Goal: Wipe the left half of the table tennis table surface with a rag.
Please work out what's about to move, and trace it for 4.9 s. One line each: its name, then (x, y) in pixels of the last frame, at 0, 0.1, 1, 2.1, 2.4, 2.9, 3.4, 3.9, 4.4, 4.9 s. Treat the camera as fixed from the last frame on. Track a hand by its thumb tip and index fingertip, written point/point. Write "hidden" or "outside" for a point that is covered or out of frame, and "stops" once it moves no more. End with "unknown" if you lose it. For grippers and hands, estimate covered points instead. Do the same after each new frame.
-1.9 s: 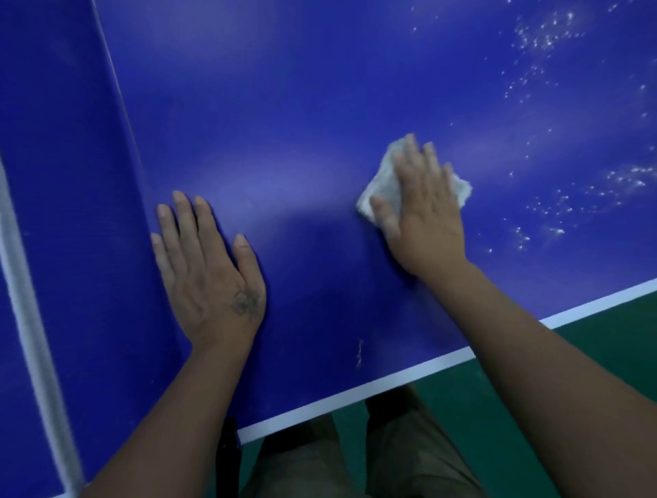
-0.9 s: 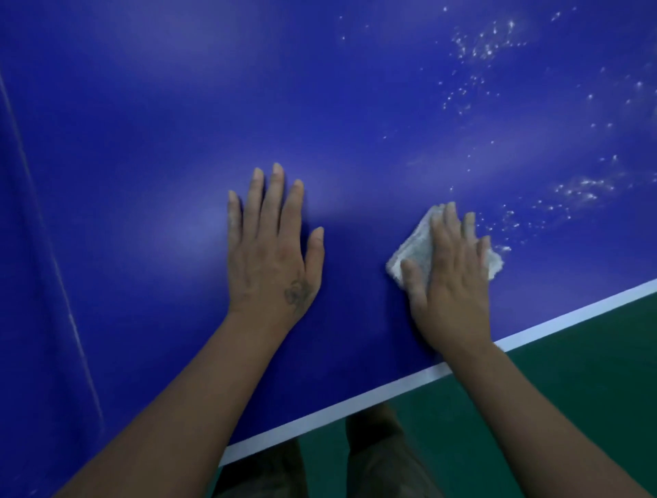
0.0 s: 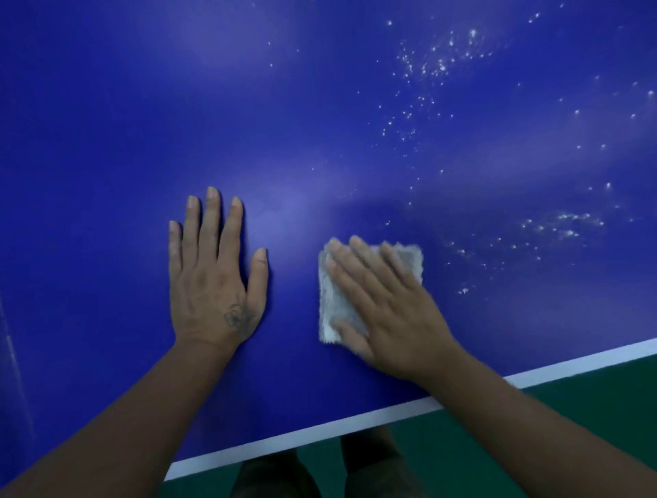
pale blue-grey rag: (369, 293) (392, 236) (296, 128) outside outside outside outside (336, 26) (412, 61) (396, 130)
left hand: (255, 246)/(224, 199) (253, 246)/(225, 199) (250, 251)/(221, 200) (193, 97)/(146, 52) (195, 98)/(148, 53) (197, 104)/(153, 56) (196, 105)/(155, 58) (195, 101)/(151, 54) (301, 174)/(266, 122) (298, 184)/(269, 130)
right hand: (337, 305)/(340, 251) (360, 246)/(376, 194) (260, 138)/(267, 84) (213, 3)/outside outside outside outside (300, 33)/outside (373, 58)/(404, 6) (365, 141)/(375, 91)

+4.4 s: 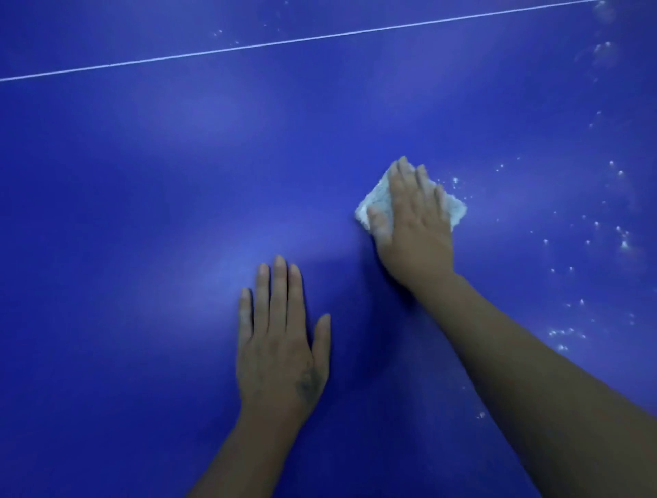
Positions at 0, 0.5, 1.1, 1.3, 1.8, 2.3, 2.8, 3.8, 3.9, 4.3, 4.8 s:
pale blue-grey rag: (411, 208) (402, 266) (422, 281) (448, 291) (488, 307) (471, 419) (533, 390) (593, 369) (593, 410) (593, 348) (573, 347)
left hand: (320, 313)/(285, 268) (315, 320)/(287, 272) (317, 321)/(288, 273) (318, 321)/(291, 273) (320, 319)/(292, 271) (377, 290)/(343, 252) (455, 285)/(429, 243) (496, 301)/(458, 267) (494, 302)/(457, 267) (492, 302)/(459, 267) (488, 304)/(456, 269)
right hand: (378, 207)/(400, 165) (375, 276)/(381, 232) (394, 287)/(407, 242) (418, 300)/(427, 256) (453, 311)/(472, 268) (437, 438)/(434, 383) (498, 406)/(498, 355) (557, 381)/(569, 333) (558, 422)/(562, 370) (561, 356)/(571, 310) (541, 356)/(556, 307)

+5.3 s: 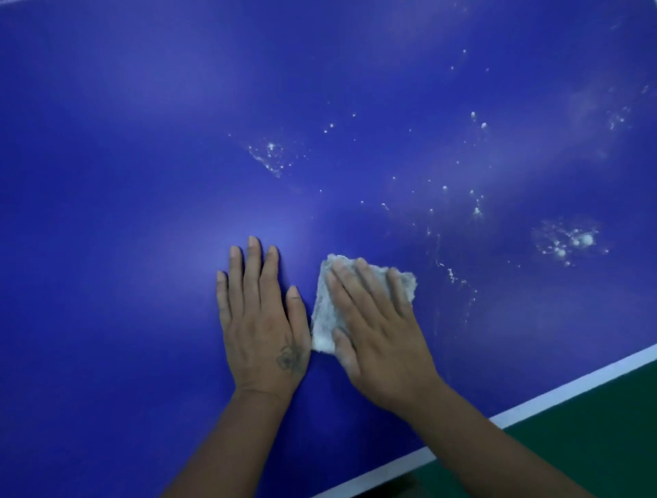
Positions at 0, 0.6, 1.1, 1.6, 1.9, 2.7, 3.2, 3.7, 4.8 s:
pale blue-grey rag: (362, 308) (338, 223) (283, 187) (233, 154) (183, 105) outside outside (255, 8) (332, 158)
left hand: (283, 286)/(259, 248) (207, 221)/(165, 181) (171, 185)/(136, 147) (162, 187)/(138, 149) (159, 192)/(138, 156) (165, 194)/(145, 163) (163, 195)/(144, 163) (164, 194)/(143, 161) (249, 191)/(203, 160)
right hand: (344, 322)/(340, 272) (319, 235)/(327, 183) (257, 200)/(267, 150) (205, 172)/(205, 123) (150, 124)/(149, 74) (238, 7)/outside outside (219, 14)/outside (304, 173)/(314, 124)

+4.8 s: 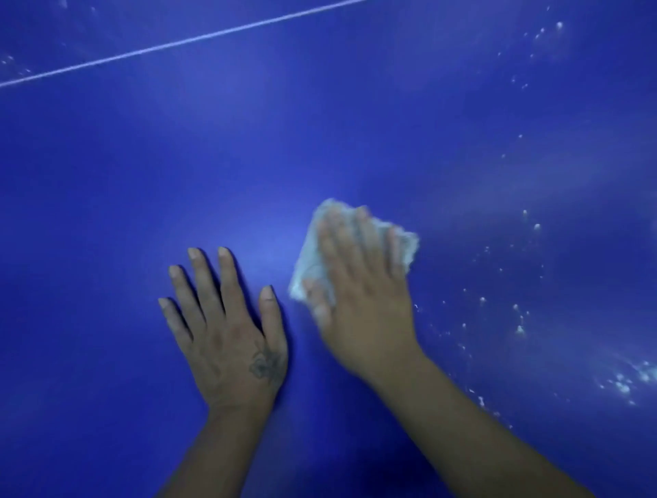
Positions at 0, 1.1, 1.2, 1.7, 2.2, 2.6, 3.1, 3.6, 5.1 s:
pale blue-grey rag: (352, 260) (438, 299) (477, 289) (444, 384) (403, 465) (473, 414) (509, 435) (520, 368) (582, 423)
left hand: (258, 291)/(211, 255) (258, 291)/(215, 254) (259, 292)/(215, 256) (306, 428)/(281, 381) (306, 438)/(282, 386) (302, 435)/(279, 386) (311, 439)/(282, 387) (338, 439)/(310, 389) (449, 346)/(418, 306)
right hand: (320, 274)/(334, 220) (403, 308)/(421, 258) (436, 289)/(470, 239) (406, 385)/(435, 333) (367, 467)/(391, 417) (438, 408)/(473, 364) (472, 435)/(503, 387) (482, 370)/(513, 321) (544, 437)/(550, 383)

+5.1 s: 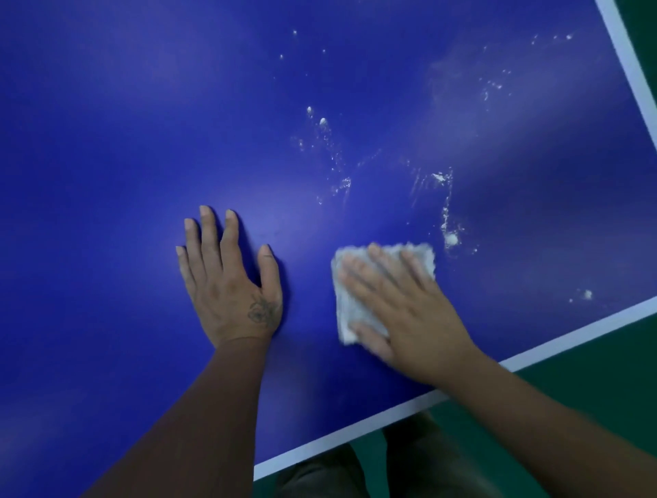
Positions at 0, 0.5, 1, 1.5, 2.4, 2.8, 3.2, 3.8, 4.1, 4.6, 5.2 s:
pale blue-grey rag: (384, 293) (348, 360) (437, 290) (457, 260) (376, 195) (351, 165) (331, 110) (287, 128) (298, 59) (299, 20) (194, 8)
left hand: (255, 245)/(219, 214) (254, 245)/(217, 215) (254, 246)/(216, 215) (253, 247)/(219, 216) (251, 247)/(223, 215) (249, 247)/(222, 216) (249, 250)/(221, 218) (252, 251)/(225, 219) (252, 250)/(227, 218) (197, 177)/(173, 158) (193, 103)/(143, 80)
right hand: (357, 311)/(352, 263) (317, 381)/(321, 327) (404, 298)/(425, 250) (422, 265)/(448, 216) (344, 213)/(356, 159) (318, 184)/(329, 129) (294, 124)/(314, 68) (256, 145)/(268, 86) (261, 72)/(278, 10) (262, 32)/outside (162, 29)/outside

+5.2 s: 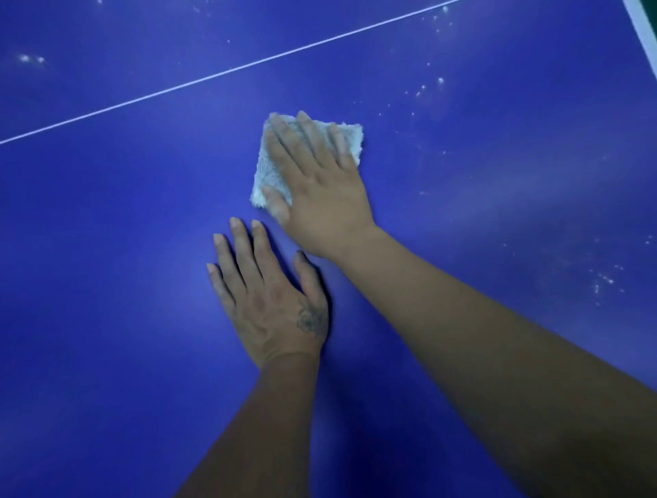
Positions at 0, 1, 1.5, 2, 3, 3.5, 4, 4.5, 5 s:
pale blue-grey rag: (306, 165) (369, 64) (358, 106) (353, 161) (405, 259) (454, 327) (534, 375) (541, 420) (560, 448)
left hand: (289, 255)/(243, 227) (290, 263)/(249, 232) (289, 261)/(250, 232) (289, 260)/(251, 232) (290, 259)/(251, 229) (298, 272)/(284, 239) (438, 388)/(430, 348) (447, 384)/(434, 340) (444, 385)/(434, 340)
right hand: (273, 184)/(278, 127) (330, 75)/(359, 20) (324, 122)/(341, 66) (321, 179)/(329, 128) (374, 271)/(389, 222) (420, 334)/(442, 283) (493, 377)/(520, 328) (500, 426)/(528, 374) (520, 454)/(527, 401)

